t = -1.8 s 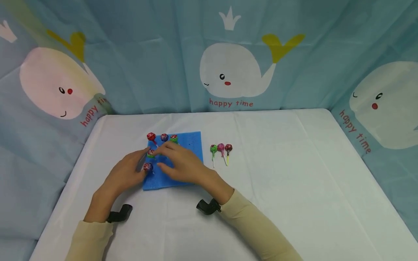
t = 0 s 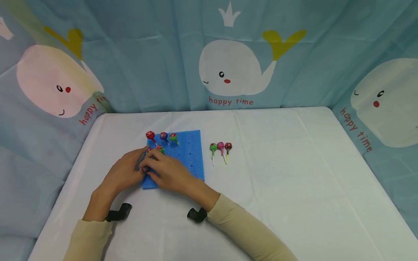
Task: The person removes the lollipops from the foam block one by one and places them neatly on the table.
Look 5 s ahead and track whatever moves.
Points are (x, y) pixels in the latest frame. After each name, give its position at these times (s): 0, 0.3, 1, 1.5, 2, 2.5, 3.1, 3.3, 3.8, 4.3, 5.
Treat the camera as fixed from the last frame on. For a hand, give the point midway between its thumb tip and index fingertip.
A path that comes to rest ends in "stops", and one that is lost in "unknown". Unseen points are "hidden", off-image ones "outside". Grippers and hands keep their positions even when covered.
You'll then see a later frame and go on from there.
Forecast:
purple lollipop: (145, 169) (145, 169) (145, 167) (146, 166) (146, 163) (151, 162) (169, 160) (176, 158) (202, 153) (217, 147) (229, 145)
right hand: (138, 172) (138, 171) (139, 168) (139, 168) (139, 165) (142, 164) (161, 160) (169, 159) (195, 153) (212, 147) (224, 143)

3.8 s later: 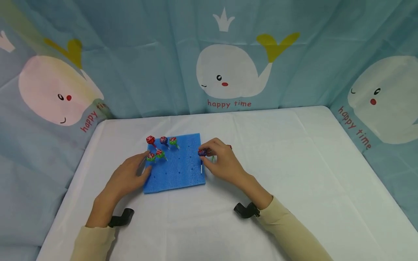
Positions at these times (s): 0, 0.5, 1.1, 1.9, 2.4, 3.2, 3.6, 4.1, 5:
purple lollipop: (202, 155) (217, 149) (228, 147) (235, 147) stops
right hand: (195, 156) (212, 149) (223, 145) (230, 146) (231, 146) (230, 146) (231, 144) (234, 139) (234, 136)

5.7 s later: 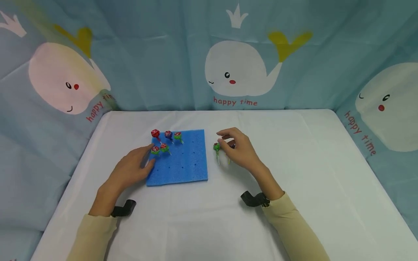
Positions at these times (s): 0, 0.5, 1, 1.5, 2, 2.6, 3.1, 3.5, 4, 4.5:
right hand: (214, 138) (191, 145) (170, 146) (160, 146) (157, 150) (156, 151) (157, 150) (157, 149) (159, 147) (160, 147)

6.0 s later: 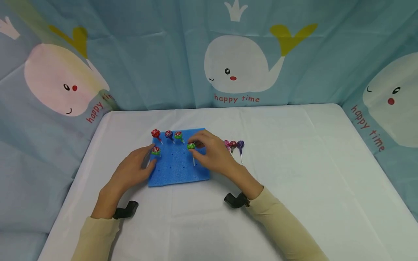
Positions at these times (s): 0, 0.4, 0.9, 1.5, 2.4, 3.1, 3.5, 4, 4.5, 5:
green and red lollipop: (192, 149) (210, 148) (231, 144) (244, 141) (248, 144) (249, 144) stops
right hand: (184, 148) (203, 147) (225, 143) (240, 140) (244, 141) stops

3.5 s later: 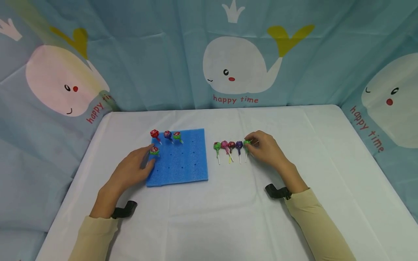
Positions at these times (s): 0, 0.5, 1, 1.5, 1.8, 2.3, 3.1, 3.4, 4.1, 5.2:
right hand: (243, 143) (243, 141) (246, 145) (244, 144) (246, 140) (238, 139) (204, 137) (188, 137) (173, 137) (169, 137)

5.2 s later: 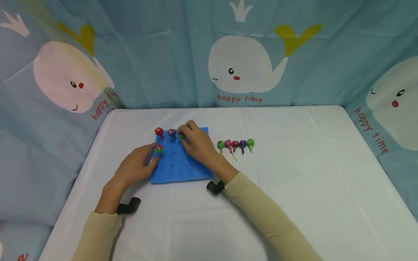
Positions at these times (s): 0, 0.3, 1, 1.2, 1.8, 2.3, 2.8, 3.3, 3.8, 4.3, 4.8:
green and red lollipop: (182, 136) (182, 135) (192, 132) (203, 133) (234, 138) (246, 142) (254, 142) (258, 143) (260, 143) (258, 145) (258, 145)
right hand: (174, 136) (174, 135) (186, 130) (196, 131) (229, 138) (242, 140) (250, 141) (253, 141) (256, 140) (254, 143) (254, 143)

